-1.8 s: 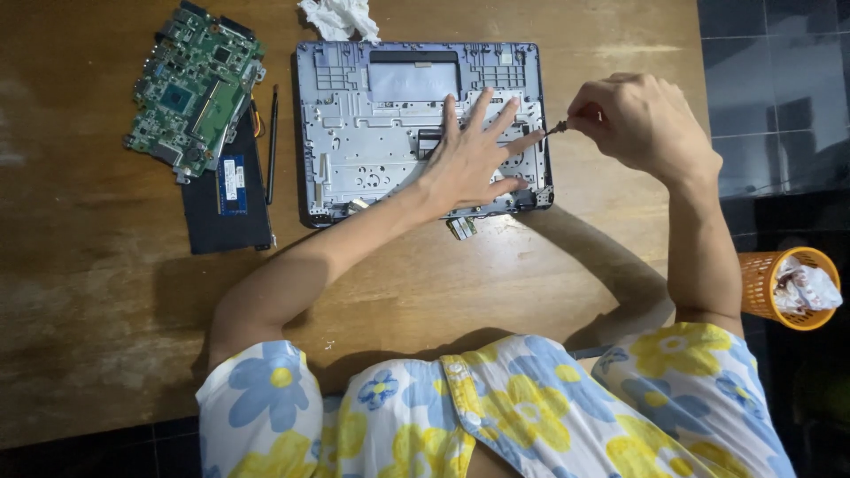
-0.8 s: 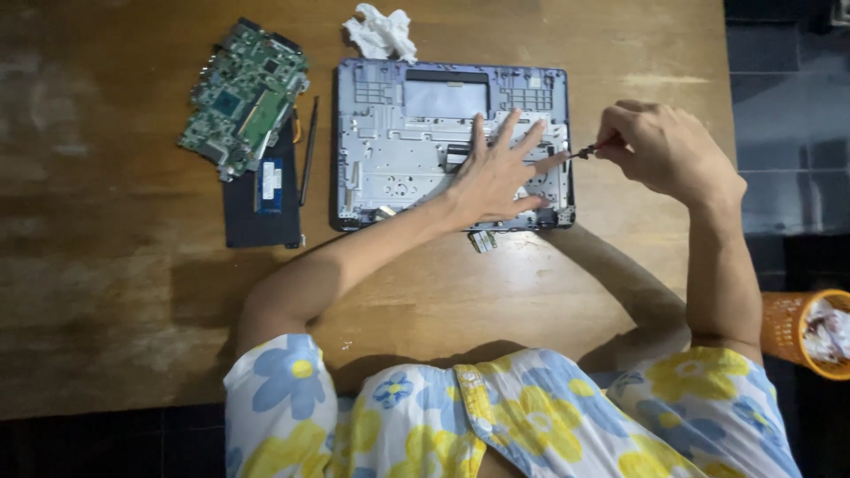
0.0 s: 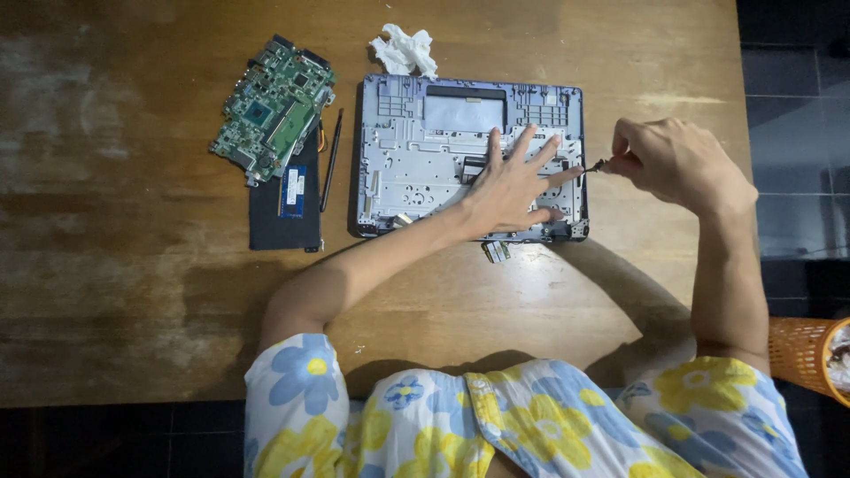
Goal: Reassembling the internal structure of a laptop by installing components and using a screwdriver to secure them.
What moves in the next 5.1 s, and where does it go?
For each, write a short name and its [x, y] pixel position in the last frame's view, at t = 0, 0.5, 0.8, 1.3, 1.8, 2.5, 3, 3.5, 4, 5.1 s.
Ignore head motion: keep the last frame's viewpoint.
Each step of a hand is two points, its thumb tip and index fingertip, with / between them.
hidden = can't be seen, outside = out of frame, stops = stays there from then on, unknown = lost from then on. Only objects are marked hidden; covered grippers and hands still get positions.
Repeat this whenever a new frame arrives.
left hand: [565, 220]/[584, 167] [566, 222]/[585, 166] [562, 221]/[583, 168] [563, 218]/[555, 181] [562, 221]/[584, 167] [565, 221]/[579, 159] stops
right hand: [611, 161]/[629, 156] [623, 161]/[628, 153] [612, 156]/[637, 160] [613, 170]/[617, 155] [612, 159]/[620, 157] [595, 163]/[607, 149] [600, 165]/[611, 143] [595, 143]/[612, 129] [609, 151]/[611, 143] [608, 148]/[605, 157]

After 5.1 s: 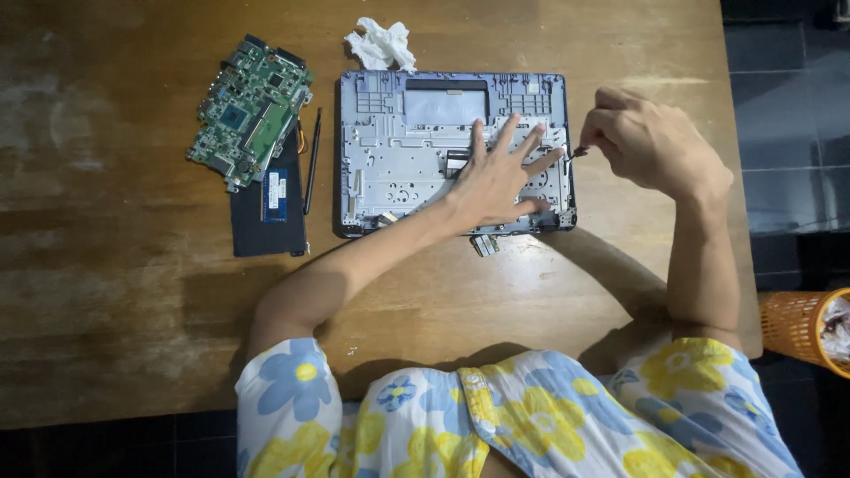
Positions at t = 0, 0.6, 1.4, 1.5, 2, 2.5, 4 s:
right hand: [592, 134]/[590, 143] [589, 133]/[591, 138] [601, 140]/[598, 135] [592, 138]/[600, 135] [592, 139]/[603, 136] [584, 143]/[617, 140] [597, 138]/[612, 138]

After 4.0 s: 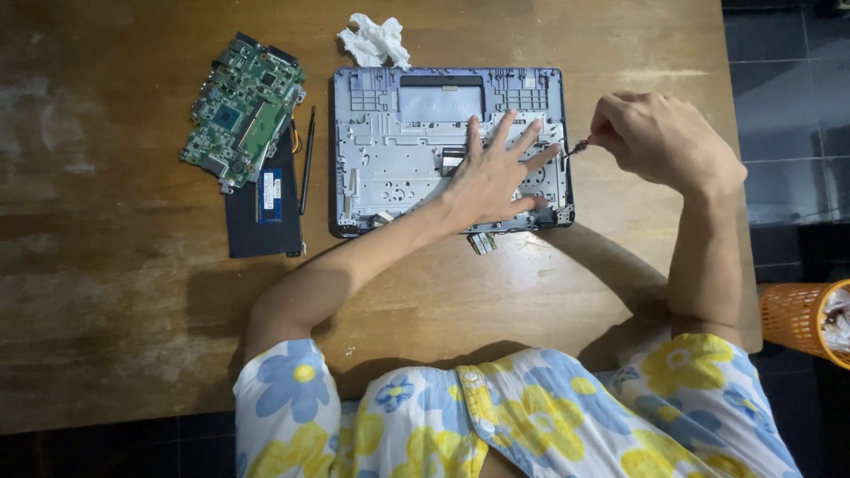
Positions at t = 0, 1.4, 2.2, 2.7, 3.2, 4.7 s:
right hand: [593, 133]/[608, 133] [583, 132]/[608, 131] [584, 134]/[626, 139] [585, 129]/[619, 132] [585, 146]/[589, 121] [585, 130]/[587, 137]

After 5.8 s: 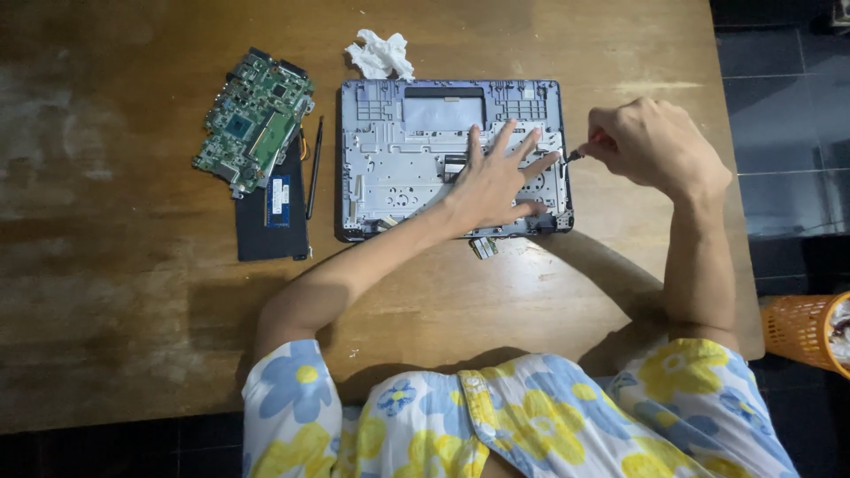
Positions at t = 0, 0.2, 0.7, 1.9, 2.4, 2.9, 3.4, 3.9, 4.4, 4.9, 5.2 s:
red-handled screwdriver: [588, 147] [594, 130] [515, 120] [484, 141] [481, 143] [485, 146] [472, 150] [487, 133] [485, 134] [475, 127] [417, 131]
left hand: [551, 213]/[561, 148] [542, 204]/[566, 143] [452, 137]/[454, 125] [443, 138]/[447, 133] [441, 148]/[443, 149] [440, 146]/[444, 148] [423, 130]/[421, 126] [418, 124]/[418, 121] [417, 126]/[419, 124] [420, 177]/[397, 135] [444, 216]/[395, 158]
right hand: [583, 144]/[607, 141] [590, 129]/[616, 128] [527, 115]/[530, 121] [486, 151]/[492, 137] [480, 152]/[481, 142] [477, 154]/[481, 146] [472, 151]/[483, 157] [493, 137]/[499, 137] [489, 143]/[494, 137] [476, 133]/[483, 125] [415, 137]/[419, 126]

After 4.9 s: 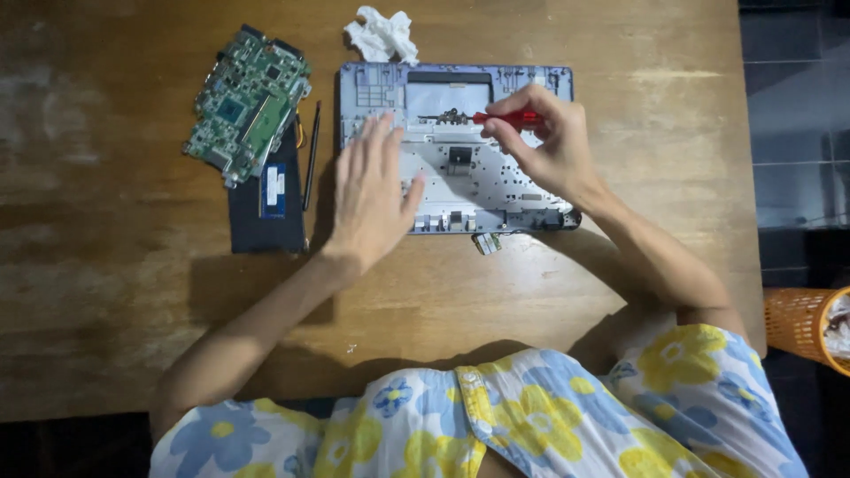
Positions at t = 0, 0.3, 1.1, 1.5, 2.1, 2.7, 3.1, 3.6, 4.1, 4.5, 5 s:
red-handled screwdriver: [483, 118] [422, 122] [357, 118] [351, 117] hidden hidden hidden hidden hidden hidden hidden
left hand: [424, 170]/[400, 124] [448, 211]/[398, 148] [450, 222]/[393, 155] [451, 223]/[396, 157] [449, 222]/[398, 155] [448, 221]/[398, 153] [449, 221]/[401, 152] [462, 232]/[417, 148] [455, 239]/[418, 152] stops
right hand: [485, 125]/[492, 116] [419, 128]/[424, 116] [343, 129]/[350, 121] [335, 132]/[345, 123] [322, 124]/[341, 116] [314, 106]/[350, 117] [328, 117]/[350, 119] [323, 124]/[341, 124] [330, 138]/[329, 120] [327, 127]/[336, 121] [314, 126]/[331, 132]

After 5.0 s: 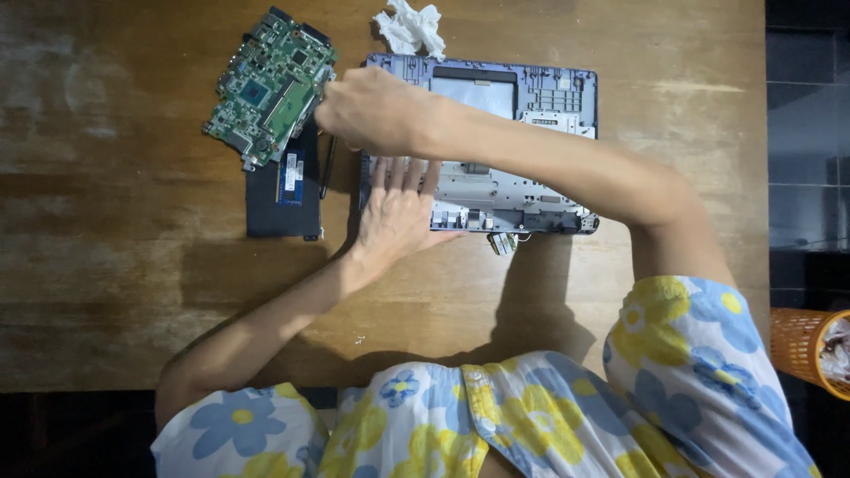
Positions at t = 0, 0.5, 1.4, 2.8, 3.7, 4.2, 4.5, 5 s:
right hand: [338, 115]/[354, 123] [340, 110]/[374, 117] [359, 110]/[346, 104] [348, 125]/[369, 113] [355, 125]/[367, 117] [354, 110]/[378, 126] [360, 128]/[374, 126] [353, 125]/[373, 133]

